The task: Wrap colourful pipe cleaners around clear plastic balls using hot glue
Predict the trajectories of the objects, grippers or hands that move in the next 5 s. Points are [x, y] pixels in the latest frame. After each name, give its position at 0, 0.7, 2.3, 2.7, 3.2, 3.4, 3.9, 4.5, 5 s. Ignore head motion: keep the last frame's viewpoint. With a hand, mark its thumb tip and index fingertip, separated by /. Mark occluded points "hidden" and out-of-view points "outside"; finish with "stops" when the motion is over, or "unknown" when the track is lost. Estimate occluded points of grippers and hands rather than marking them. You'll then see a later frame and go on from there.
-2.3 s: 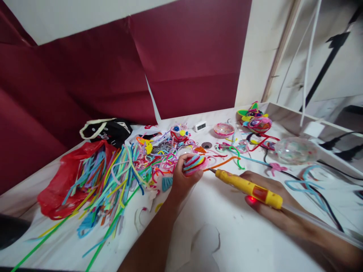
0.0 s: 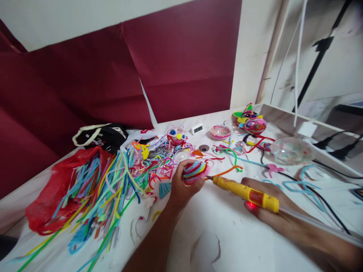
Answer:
yellow hot glue gun: [248, 194] [250, 190] [255, 187] [254, 190] [255, 188] [255, 188] [255, 186] [263, 174] [231, 201]
orange pipe cleaner: [226, 172] [228, 170] [230, 169] [231, 172] [231, 172] [230, 171] [229, 170] [219, 175] [220, 168]
left hand: [204, 179]/[195, 164] [204, 178]/[195, 163] [203, 179]/[195, 163] [204, 180]/[197, 164] [205, 180]/[196, 164] [204, 180]/[196, 164] [204, 180]/[196, 164] [202, 179]/[194, 164] [194, 176]/[187, 162]
right hand: [246, 202]/[240, 200] [248, 197]/[235, 189] [253, 193]/[244, 197] [252, 196]/[252, 205] unknown

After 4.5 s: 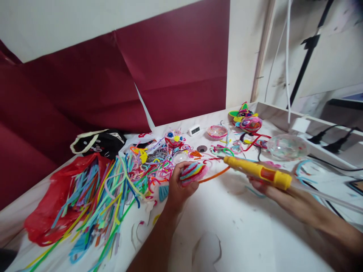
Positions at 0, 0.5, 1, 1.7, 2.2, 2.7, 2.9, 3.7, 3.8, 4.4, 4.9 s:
yellow hot glue gun: [259, 172] [230, 200] [227, 206] stops
plastic ball wrapped in colourful pipe cleaners: [193, 173] [188, 170] [195, 174] [200, 177] [202, 179] [207, 180] [207, 179] [214, 171] [215, 170] stops
orange pipe cleaner: [216, 175] [216, 168] [213, 180] [217, 179] [216, 183] [217, 184] [216, 183] [233, 171] [234, 171] [231, 175] [235, 176]
left hand: [199, 180]/[191, 165] [191, 178]/[185, 163] [201, 184]/[192, 166] [206, 188]/[198, 169] [208, 190]/[200, 170] [209, 191]/[201, 171] [208, 189]/[203, 172] [208, 183]/[202, 167] [208, 183]/[202, 165] [217, 191]/[204, 161] [223, 190]/[207, 160]
right hand: [251, 180]/[247, 182] [234, 206]/[231, 198] [225, 188]/[219, 179] [218, 177]/[220, 181] [217, 180]/[221, 182] [221, 184]/[221, 175] [222, 180]/[217, 180] [226, 178]/[222, 167] [225, 179]/[221, 164] [222, 183]/[222, 164] [227, 185]/[225, 164]

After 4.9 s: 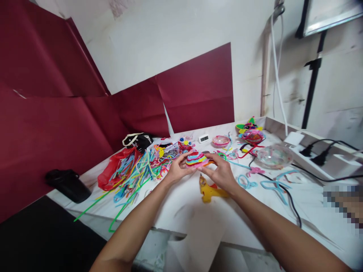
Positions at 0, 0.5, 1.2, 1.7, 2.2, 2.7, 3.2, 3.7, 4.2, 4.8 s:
plastic ball wrapped in colourful pipe cleaners: [196, 159] [195, 161] [191, 167] [193, 164] [195, 161] [196, 159] [197, 158] [196, 162] [194, 155] [191, 161]
orange pipe cleaner: [208, 164] [207, 165] [203, 170] [206, 166] [208, 164] [208, 160] [204, 157] [200, 154] [201, 156] [196, 165]
left hand: [196, 170]/[193, 153] [195, 174]/[191, 155] [192, 180]/[186, 161] [195, 173]/[191, 158] [199, 168]/[195, 155] [201, 163]/[197, 152] [199, 159]/[197, 154] [194, 156]/[197, 153] [196, 158]/[196, 151] [194, 166]/[194, 158]
right hand: [199, 167]/[203, 156] [199, 169]/[202, 158] [196, 174]/[197, 164] [201, 168]/[200, 161] [202, 165]/[203, 159] [203, 160]/[204, 156] [206, 157]/[205, 156] [208, 155]/[207, 153] [203, 158]/[203, 153] [199, 163]/[199, 165]

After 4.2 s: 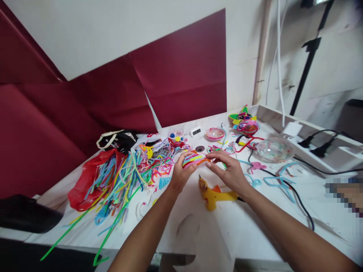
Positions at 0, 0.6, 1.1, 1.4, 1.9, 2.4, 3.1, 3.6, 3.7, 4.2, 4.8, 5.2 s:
plastic ball wrapped in colourful pipe cleaners: [195, 160] [190, 167] [190, 169] [191, 170] [192, 174] [189, 168] [191, 169] stops
orange pipe cleaner: [203, 161] [197, 171] [197, 172] [197, 172] [197, 172] [196, 172] [199, 171] [201, 171] [201, 172] stops
left hand: [197, 164]/[194, 154] [195, 173]/[193, 162] [197, 176]/[192, 165] [197, 175]/[193, 165] [194, 173]/[196, 167] [193, 174]/[189, 162] [197, 178]/[191, 162] [198, 180]/[190, 161] [198, 180]/[190, 161] stops
right hand: [207, 165]/[206, 158] [200, 170]/[201, 171] [198, 172]/[200, 172] [199, 171]/[201, 171] [200, 171]/[200, 171] [198, 174]/[199, 165] [199, 173]/[202, 167] [199, 173]/[202, 170] [199, 173]/[203, 171] stops

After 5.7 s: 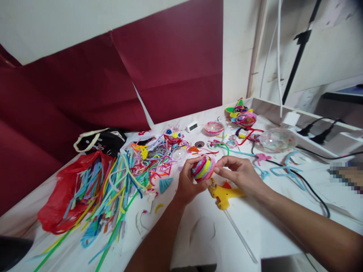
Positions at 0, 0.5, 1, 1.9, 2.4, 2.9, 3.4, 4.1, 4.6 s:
plastic ball wrapped in colourful pipe cleaners: [204, 168] [205, 169] [205, 169] [202, 168] [202, 170] [210, 168] [213, 165] [211, 167] [210, 166]
orange pipe cleaner: hidden hidden hidden [208, 181] [211, 167] [218, 162] [222, 170] [219, 170] [217, 167]
left hand: [211, 182]/[202, 161] [212, 184]/[202, 162] [213, 183]/[204, 163] [207, 172]/[200, 163] [206, 168]/[202, 162] [207, 169]/[203, 159] [212, 181]/[206, 158] [217, 183]/[209, 158] [215, 180]/[208, 156]
right hand: [213, 171]/[217, 170] [214, 172]/[215, 173] [214, 170]/[216, 176] [208, 178]/[207, 178] [206, 181]/[210, 183] [211, 175]/[220, 178] [223, 159]/[229, 161] [221, 161]/[227, 163] [219, 159]/[221, 164]

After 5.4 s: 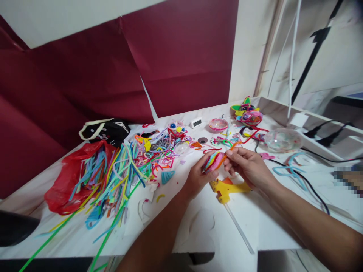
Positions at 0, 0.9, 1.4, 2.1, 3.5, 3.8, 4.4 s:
yellow hot glue gun: [223, 190] [221, 188] [223, 182] [229, 166] [227, 162] [227, 161] [228, 158]
plastic ball wrapped in colourful pipe cleaners: [214, 162] [198, 155] stops
orange pipe cleaner: [237, 144] [200, 137] [192, 134] [199, 137] [205, 139] stops
left hand: [219, 172]/[215, 153] [194, 154]/[193, 143] [187, 152]/[187, 143] [191, 154]/[192, 143] [195, 157]/[194, 144] stops
right hand: [226, 153]/[228, 160] [236, 192]/[223, 187] [237, 188]/[225, 183] [232, 181]/[222, 170] [232, 176]/[233, 177] [232, 175]/[231, 176] [233, 173]/[230, 172]

